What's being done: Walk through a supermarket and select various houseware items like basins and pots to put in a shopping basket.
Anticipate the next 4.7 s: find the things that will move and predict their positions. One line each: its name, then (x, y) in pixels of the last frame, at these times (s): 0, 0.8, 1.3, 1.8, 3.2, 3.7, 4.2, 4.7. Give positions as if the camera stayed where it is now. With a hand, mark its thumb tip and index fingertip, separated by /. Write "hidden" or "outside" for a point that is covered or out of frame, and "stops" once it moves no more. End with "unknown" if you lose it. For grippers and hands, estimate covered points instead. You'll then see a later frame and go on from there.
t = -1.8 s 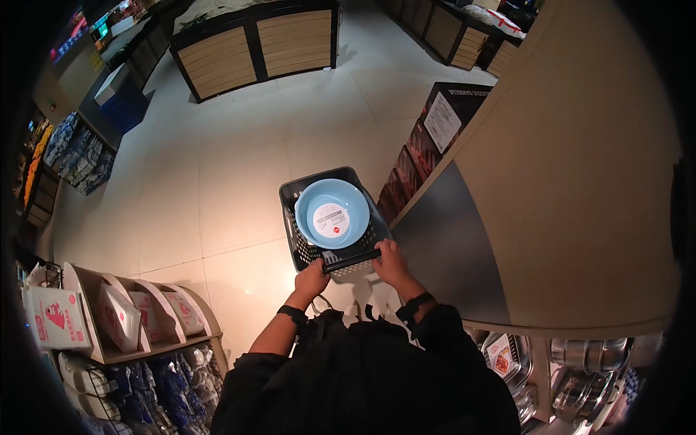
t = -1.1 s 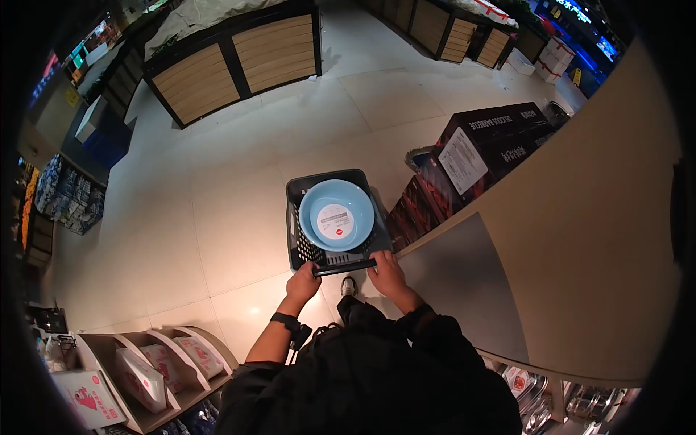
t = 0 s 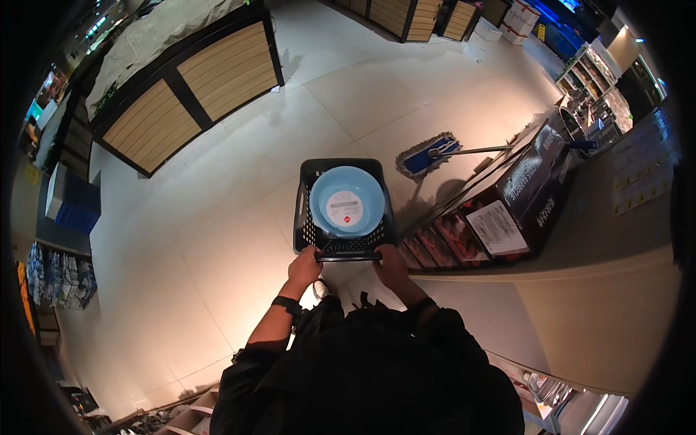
black wheeled shopping basket with blue basin: (344, 209) (360, 156) (378, 131) (378, 108) (400, 77) (410, 68) (417, 60) (426, 60)
left hand: (321, 260)/(317, 249) (321, 197)/(321, 188) (330, 158)/(329, 153) (339, 134)/(339, 129) (368, 91)/(366, 90) (377, 77)/(376, 75) (389, 68)/(388, 66) unknown
right hand: (373, 257)/(376, 250) (372, 204)/(375, 194) (378, 170)/(382, 161) (381, 149)/(385, 140) (402, 106)/(406, 99) (408, 92)/(412, 87) (417, 82)/(421, 79) (423, 77)/(436, 80)

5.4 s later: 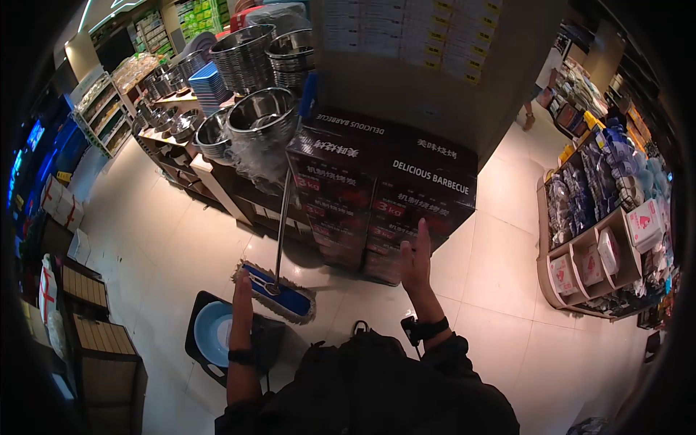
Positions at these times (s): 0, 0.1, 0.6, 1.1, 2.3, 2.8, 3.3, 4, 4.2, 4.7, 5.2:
black wheeled shopping basket with blue basin: (226, 337) (226, 337) (226, 337) (226, 337) (226, 337) (208, 343) (185, 348) (159, 309) (152, 302) (139, 291) (132, 278)
left hand: (244, 275)/(245, 266) (255, 251)/(256, 243) (277, 160)/(288, 153) (286, 139)/(305, 141) (236, 317)/(233, 315) (243, 382)/(226, 377) (225, 376)/(217, 373) (190, 351)/(184, 348) (180, 343)/(175, 341) (164, 324)/(160, 322) (152, 307)/(149, 308)
right hand: (404, 241)/(423, 219) (422, 235)/(441, 215) (468, 212)/(480, 208) (485, 202)/(480, 194) (372, 266)/(369, 264) (265, 335)/(253, 316) (235, 351)/(222, 334) (195, 318)/(193, 313) (189, 312)/(186, 308) (172, 294)/(170, 289) (162, 285)/(160, 271)

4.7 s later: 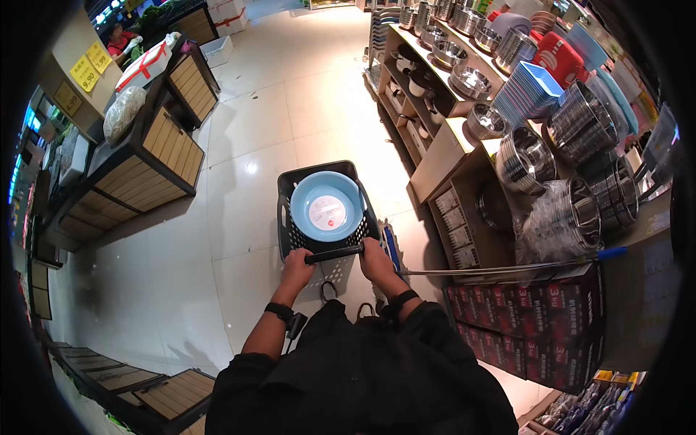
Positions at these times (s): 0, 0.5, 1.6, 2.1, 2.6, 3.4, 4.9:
black wheeled shopping basket with blue basin: (326, 213) (319, 189) (322, 157) (322, 146) (323, 130) (314, 116) (305, 106)
left hand: (314, 261)/(309, 253) (308, 225)/(301, 221) (298, 175)/(293, 170) (301, 152)/(297, 146) (304, 126)/(300, 120) (309, 99)/(304, 97) (447, 65)/(446, 74)
right hand: (362, 249)/(362, 240) (356, 228)/(365, 210) (370, 165)/(377, 154) (337, 140)/(342, 131) (340, 112)/(344, 105) (347, 82)/(350, 80) unknown

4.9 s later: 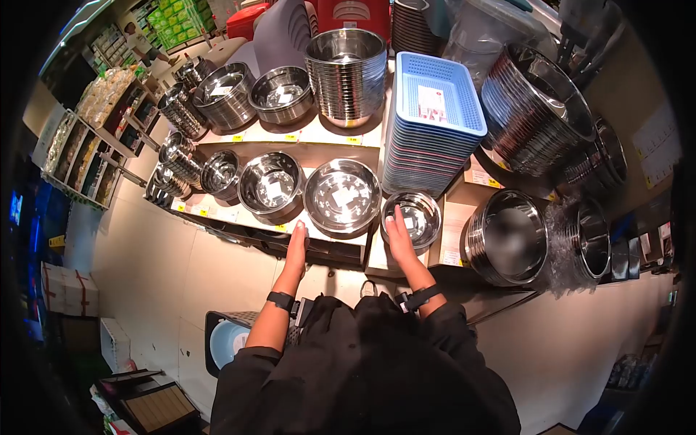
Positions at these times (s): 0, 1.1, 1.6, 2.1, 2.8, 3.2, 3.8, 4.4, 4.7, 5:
left hand: (297, 222)/(300, 217) (295, 207)/(304, 210) (231, 203)/(239, 203) (241, 188)/(250, 184) (247, 196)/(244, 185) (233, 191)/(236, 182) (200, 180)/(205, 176) (204, 182)/(212, 179) stops

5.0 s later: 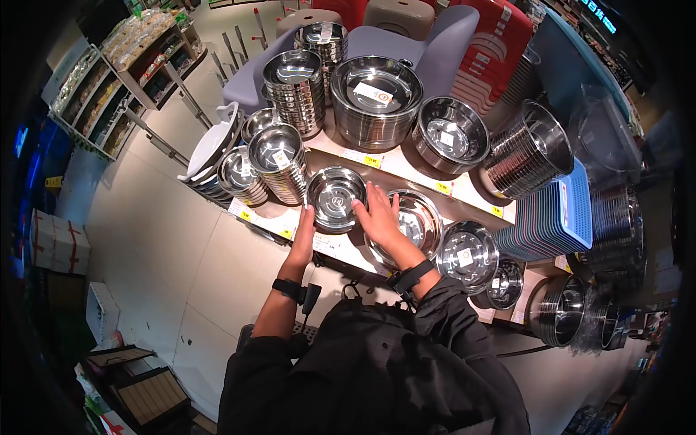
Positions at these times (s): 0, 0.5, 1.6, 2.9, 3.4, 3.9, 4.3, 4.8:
black wheeled shopping basket with blue basin: (251, 338) (251, 338) (285, 367) (255, 339) (240, 320) (232, 305) (221, 293) (207, 281)
left hand: (307, 206)/(314, 196) (277, 280)/(274, 265) outside (270, 421)/(260, 418) (239, 402)/(230, 398) (218, 386)/(210, 380) (202, 368)/(196, 362) (184, 345)/(179, 340)
right hand: (355, 201)/(372, 181) (391, 269)/(396, 239) (341, 423)/(325, 416) (286, 407)/(279, 401) (255, 385)/(249, 381) (233, 367)/(226, 362) (216, 345)/(207, 340) (196, 321)/(190, 316)

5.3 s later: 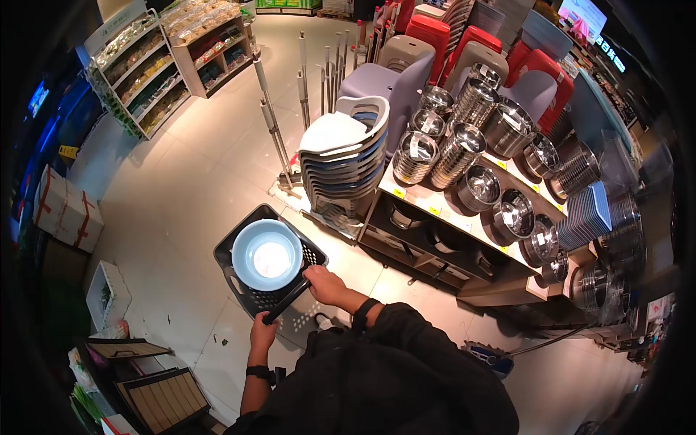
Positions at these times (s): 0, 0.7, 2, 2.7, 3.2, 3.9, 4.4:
left hand: (277, 318)/(266, 310) (391, 219)/(383, 207) (435, 132)/(426, 125) (391, 141)/(396, 148) (393, 140)/(402, 150) (377, 141)/(376, 142) (316, 267)/(297, 264)
right hand: (313, 284)/(306, 274) (429, 224)/(430, 211) (483, 170)/(484, 162) (436, 169)/(435, 171) unknown

